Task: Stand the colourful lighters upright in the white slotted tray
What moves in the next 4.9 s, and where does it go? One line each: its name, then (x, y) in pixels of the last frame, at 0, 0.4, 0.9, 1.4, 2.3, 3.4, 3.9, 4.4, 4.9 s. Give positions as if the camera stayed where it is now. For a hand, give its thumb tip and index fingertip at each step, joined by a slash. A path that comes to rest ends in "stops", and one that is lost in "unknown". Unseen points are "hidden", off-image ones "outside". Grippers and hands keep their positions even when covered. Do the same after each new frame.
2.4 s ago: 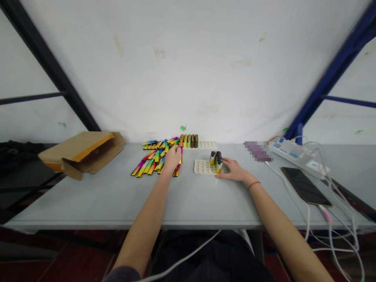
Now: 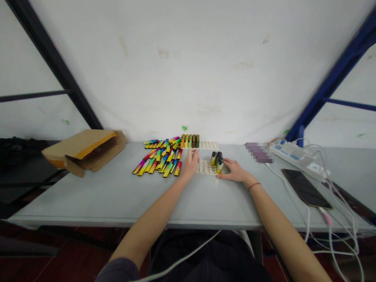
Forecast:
magenta and yellow lighter: (194, 156) (209, 162) (212, 162) (213, 161) (213, 161) (213, 161) (213, 161) (213, 161) hidden
red and yellow lighter: (179, 154) (179, 154) (179, 154) (179, 154) (193, 157) (192, 157) (192, 157) (194, 154) (211, 162)
left hand: (198, 150)/(198, 153) (212, 159)/(214, 158) (213, 160)/(215, 157) (206, 157)/(209, 152) (192, 160)/(194, 157) unknown

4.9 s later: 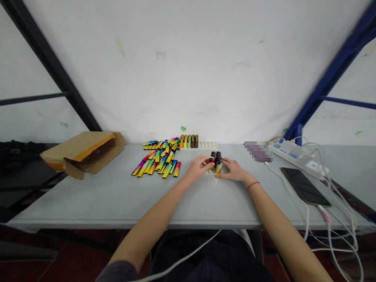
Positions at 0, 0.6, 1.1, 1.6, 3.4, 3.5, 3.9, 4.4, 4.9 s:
red and yellow lighter: (177, 169) (177, 169) (181, 167) (185, 165) hidden (187, 157) (186, 158) (185, 158) (191, 156)
blue and yellow lighter: (173, 167) (173, 167) (177, 165) (181, 163) (180, 156) stops
left hand: (214, 163)/(214, 160) (213, 164)/(214, 160) (190, 164)/(189, 156) (187, 173)/(186, 163) unknown

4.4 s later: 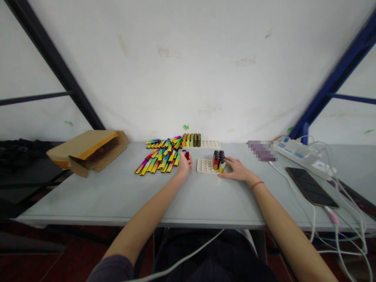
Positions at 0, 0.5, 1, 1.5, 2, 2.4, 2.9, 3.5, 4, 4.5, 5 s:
red and yellow lighter: (187, 157) (194, 155) (211, 164) (214, 164) stops
blue and yellow lighter: (182, 155) (182, 155) (182, 155) (182, 155) (188, 156) (192, 157) (193, 155) (193, 157) (191, 157) (191, 156) (208, 158)
left hand: (185, 151)/(188, 158) (198, 149)/(196, 152) (216, 165)/(217, 162) (217, 166)/(216, 162) (192, 155)/(191, 151) (194, 160)/(192, 159) (192, 148)/(196, 152) (193, 150)/(196, 155) (190, 148)/(193, 154) (192, 145)/(192, 150) (209, 156)/(211, 155)

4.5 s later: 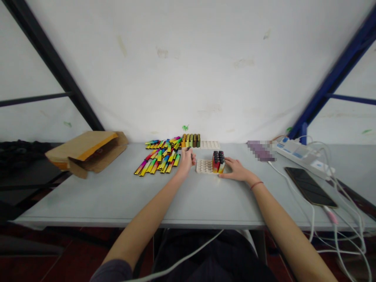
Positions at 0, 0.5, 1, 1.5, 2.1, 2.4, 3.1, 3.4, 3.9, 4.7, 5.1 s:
blue and yellow lighter: (191, 157) (208, 158) (210, 158) (210, 157) (210, 157) (210, 157) (210, 157) (210, 157) (210, 157) hidden hidden
green and yellow lighter: (177, 160) (177, 160) (177, 160) (183, 158) (191, 155) (189, 157) (188, 158) (187, 157) (193, 153) (208, 159) (210, 159)
left hand: (191, 146)/(192, 151) (209, 157)/(211, 155) (208, 157)/(211, 152) (182, 158)/(180, 158) (189, 148)/(191, 147) (188, 147)/(193, 152) (188, 150)/(190, 155) (187, 149)/(188, 155) (198, 151)/(196, 149) (210, 160)/(210, 155) (200, 156)/(200, 150)

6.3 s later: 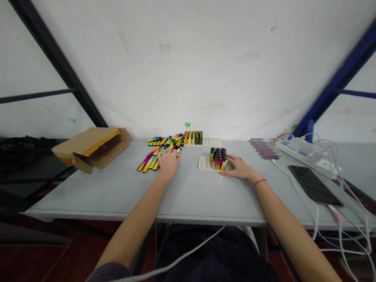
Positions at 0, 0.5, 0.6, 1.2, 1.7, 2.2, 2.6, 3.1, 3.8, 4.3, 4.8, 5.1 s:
dark gold lighter: hidden (185, 152) (188, 153) (191, 160) (188, 160) (188, 163) (187, 163) (189, 163) (190, 164) (206, 154) (211, 157) (212, 157)
left hand: (178, 156)/(177, 154) (181, 152)/(185, 152) (185, 153)/(187, 153) (196, 154)/(193, 156) (187, 148)/(191, 155) (189, 153)/(191, 159) (186, 155)/(188, 160) (190, 156)/(190, 160) (194, 154)/(191, 158) (210, 156)/(210, 153) (215, 160)/(213, 155) (214, 159)/(212, 155)

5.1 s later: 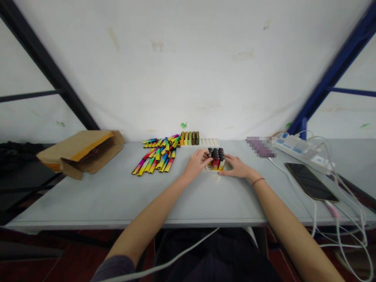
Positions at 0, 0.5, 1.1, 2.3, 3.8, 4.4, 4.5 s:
pinkish red and yellow lighter: (169, 164) (169, 164) hidden (192, 157) (187, 157) (191, 158) (194, 155)
left hand: (212, 159)/(209, 156) (213, 160)/(215, 158) (175, 160)/(169, 164) (197, 151)/(195, 152) (190, 148)/(190, 153) (193, 149)/(193, 152) (199, 151)/(198, 152)

